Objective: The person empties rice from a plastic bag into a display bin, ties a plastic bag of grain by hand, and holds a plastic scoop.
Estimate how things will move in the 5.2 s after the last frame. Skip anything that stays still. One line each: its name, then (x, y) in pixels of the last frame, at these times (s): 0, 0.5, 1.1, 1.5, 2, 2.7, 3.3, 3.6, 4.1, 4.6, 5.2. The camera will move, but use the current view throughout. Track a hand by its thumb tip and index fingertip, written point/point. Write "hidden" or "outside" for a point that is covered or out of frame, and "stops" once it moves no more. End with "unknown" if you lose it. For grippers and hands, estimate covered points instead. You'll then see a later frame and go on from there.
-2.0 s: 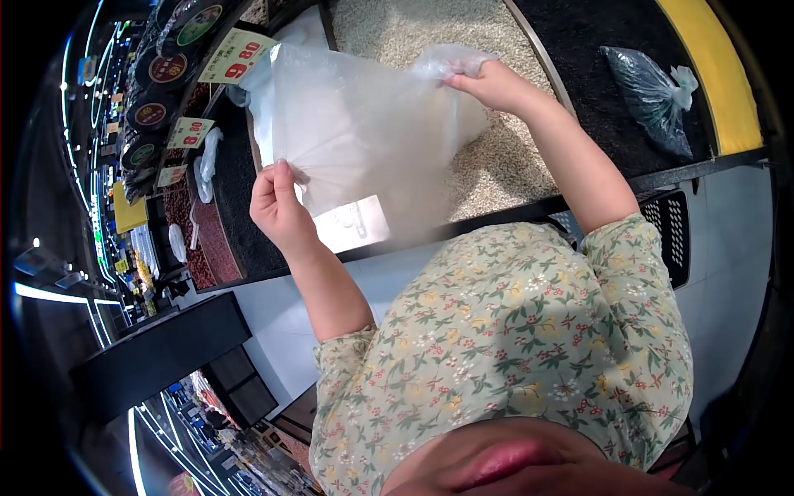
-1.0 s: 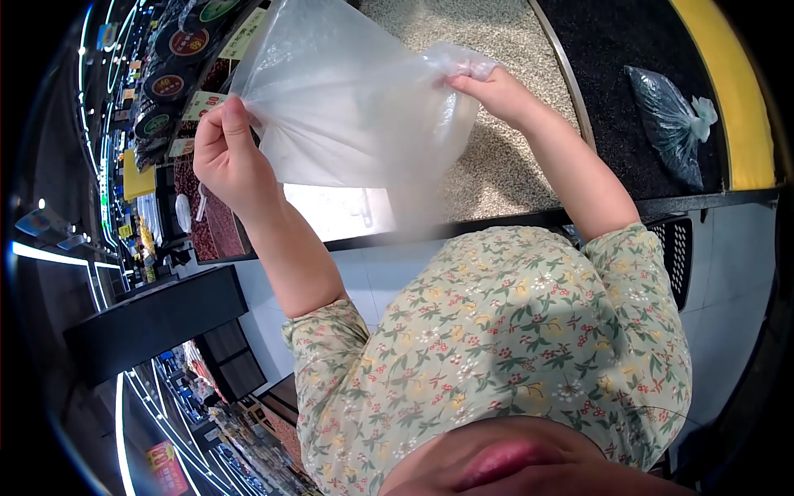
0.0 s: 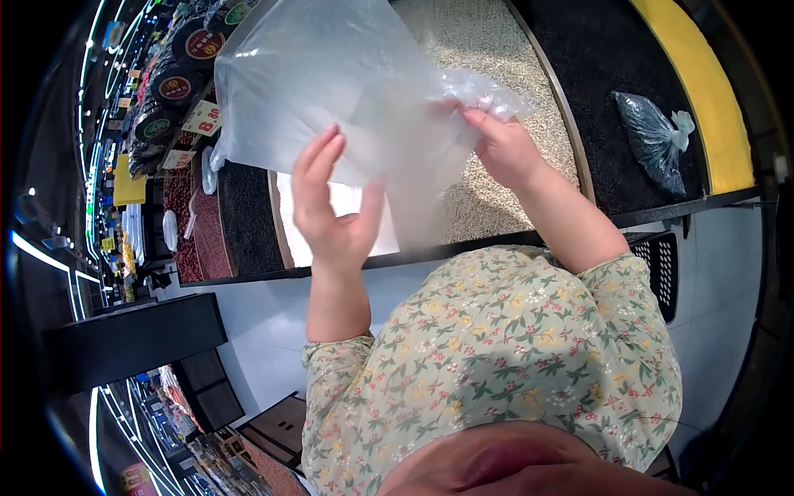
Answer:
clear empty plastic bag: (354, 99) (431, 155) (516, 181) (504, 190) (468, 184) (462, 201) (483, 208) (479, 213) (482, 197) (465, 179) (440, 9)
left hand: (371, 173)/(332, 135) (411, 203)/(406, 164) (459, 222)/(472, 211) (462, 233)/(464, 211) (417, 206)/(427, 198) (398, 204)/(410, 190) (433, 214)/(442, 196) (450, 224)/(452, 209) (420, 216)/(421, 206) (394, 187)/(404, 181) (388, 27)/(398, 33)
right hand: (465, 110)/(436, 102) (427, 234)/(412, 186) (494, 218)/(487, 188) (514, 211)/(509, 201) (496, 211)/(489, 197) (503, 213)/(492, 190) (524, 220)/(514, 173) (513, 216)/(515, 194) (532, 198)/(533, 183) (555, 196)/(554, 184) (625, 254)/(627, 247)

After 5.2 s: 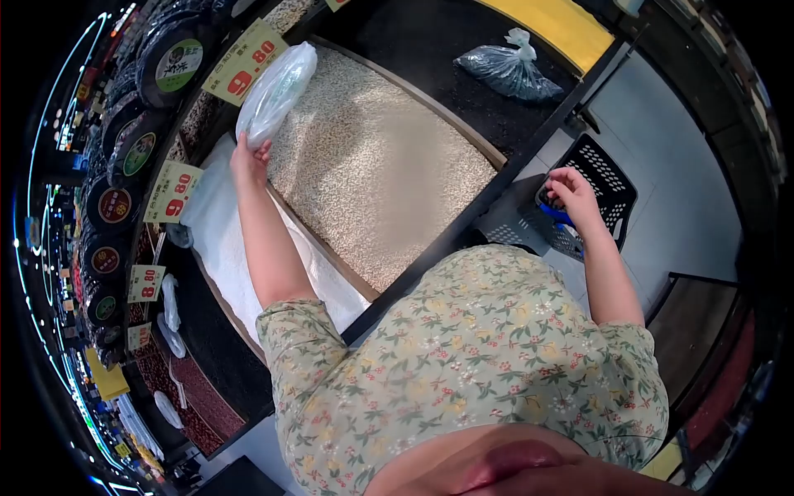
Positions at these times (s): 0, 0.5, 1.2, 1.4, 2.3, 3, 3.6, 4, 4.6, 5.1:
clear empty plastic bag: (275, 94) (300, 84) stops
tied bag of black rice: (509, 69) (509, 69) (509, 69) (509, 69) (509, 69) (509, 69) (511, 71) (527, 61) (551, 72) (537, 86)
black shopping basket with blue handle: (588, 198) (598, 196) (601, 185) (608, 175) (630, 135) (642, 104) stops
left hand: (242, 134)/(254, 135) (284, 154)/(280, 150) (441, 224)/(440, 211) (441, 226)/(438, 211) (479, 165)/(466, 150) (475, 167)/(462, 153) (477, 174)/(467, 160) (491, 162)/(475, 152) (470, 171)/(456, 162) (344, 292)/(324, 302)
right hand: (553, 183)/(551, 177) (601, 234)/(601, 237) (616, 208)/(615, 212) (627, 190)/(627, 194) (653, 145)/(652, 152) (587, 83)/(582, 71) (534, 60)/(522, 49) (537, 42)/(526, 34) (555, 55)/(546, 50) (550, 69)/(538, 66)

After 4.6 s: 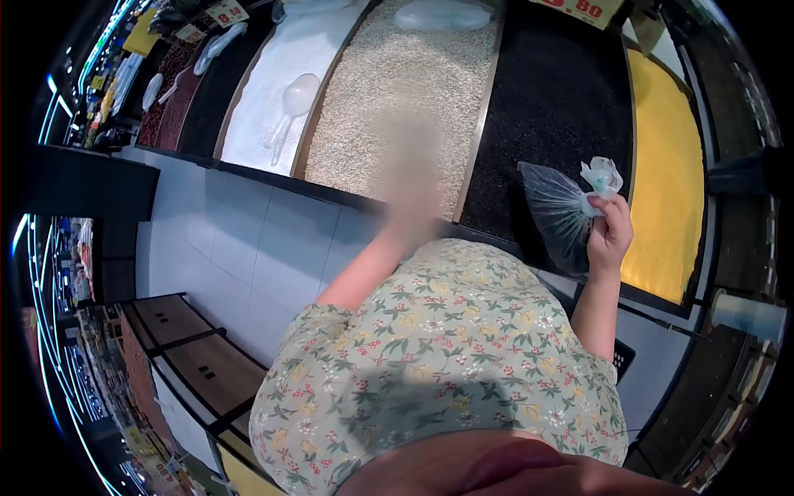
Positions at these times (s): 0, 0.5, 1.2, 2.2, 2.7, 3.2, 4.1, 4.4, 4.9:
tied bag of black rice: (564, 213) (551, 212) (548, 213) (555, 213) stops
clear plastic scoop: (294, 107) (294, 106) (294, 105) (408, 69) (557, 136) (510, 161) (570, 137) (538, 123) (516, 111)
left hand: (435, 195)/(434, 176) (283, 152)/(269, 141) (270, 132)/(259, 129) (392, 172)/(415, 168) (517, 233)/(519, 219) (473, 216)/(473, 188) (460, 210)/(457, 187) stops
right hand: (601, 217)/(595, 200) (590, 226)/(582, 208) (579, 227)/(579, 211) (529, 217)/(538, 181) (546, 195)/(558, 168) (523, 205)/(517, 184) (574, 174)/(571, 157) (554, 162)/(546, 143) (530, 141)/(523, 125)

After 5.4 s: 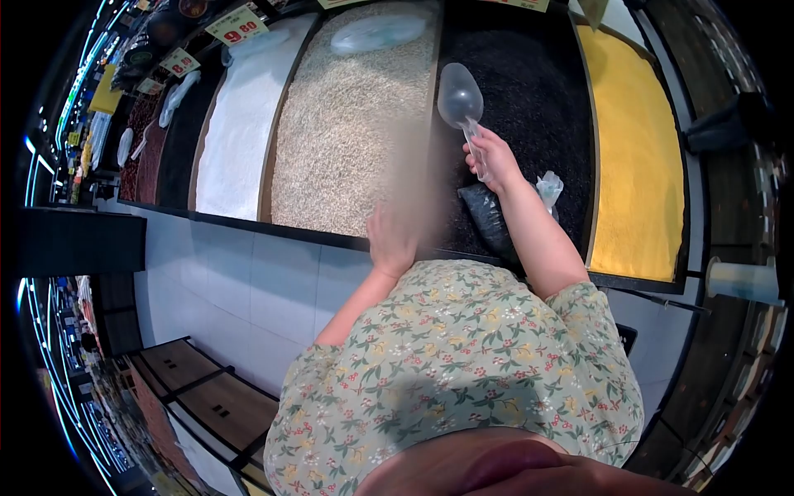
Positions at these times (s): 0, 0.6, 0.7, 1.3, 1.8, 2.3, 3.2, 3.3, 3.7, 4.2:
clear plastic scoop: (463, 109) (521, 116) (508, 124) (462, 144) (527, 137) (474, 198) (465, 200) (467, 197) (528, 174) (471, 221)
right hand: (474, 138)/(467, 125) (533, 153)/(523, 136) (524, 165)/(512, 146) (479, 173)/(469, 158) (535, 171)/(526, 156) (497, 236)/(485, 216) (481, 237)/(473, 219) (482, 234)/(476, 217) (534, 218)/(527, 198) (499, 255)/(484, 238)

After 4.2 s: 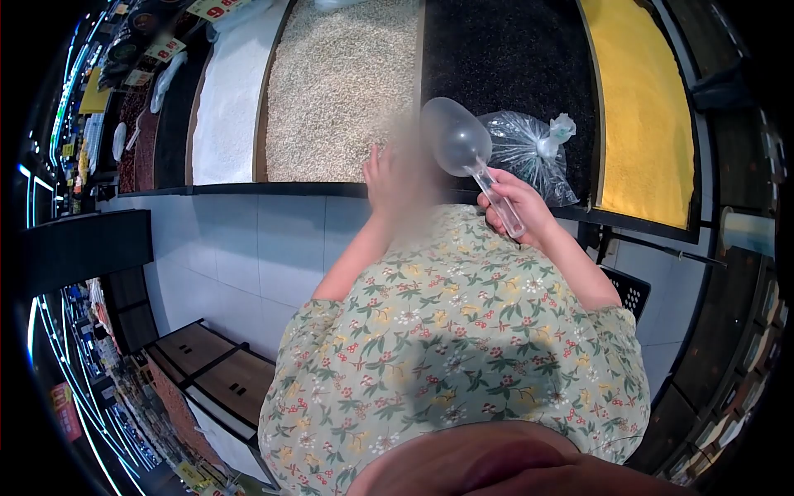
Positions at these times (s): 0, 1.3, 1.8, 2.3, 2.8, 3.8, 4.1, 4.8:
clear plastic scoop: (464, 150) (456, 23) (465, 9) (523, 9) (578, 37) (570, 50) (588, 75) (553, 70)
right hand: (496, 183)/(480, 169) (472, 40)/(463, 36) (480, 26)/(473, 22) (545, 33)/(531, 25) (585, 65)/(569, 57) (572, 84)/(563, 75) (587, 107)/(578, 100) (562, 107)/(548, 97)

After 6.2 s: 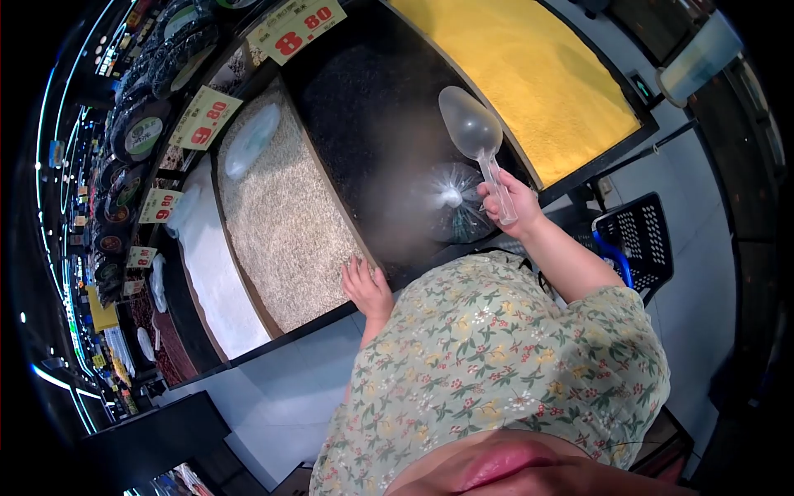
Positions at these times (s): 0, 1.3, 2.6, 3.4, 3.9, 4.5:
clear plastic scoop: (475, 138) (439, 75) (415, 42) (385, 52) (404, 34) (404, 18)
left hand: (378, 271)/(363, 260) (380, 273)/(366, 262) (388, 277)/(371, 265) (391, 279)/(374, 267) stops
right hand: (503, 171)/(485, 167) (458, 99)/(444, 102) (428, 65)/(417, 68) (404, 73)/(393, 78) (417, 52)/(406, 55) (414, 34)/(403, 33)

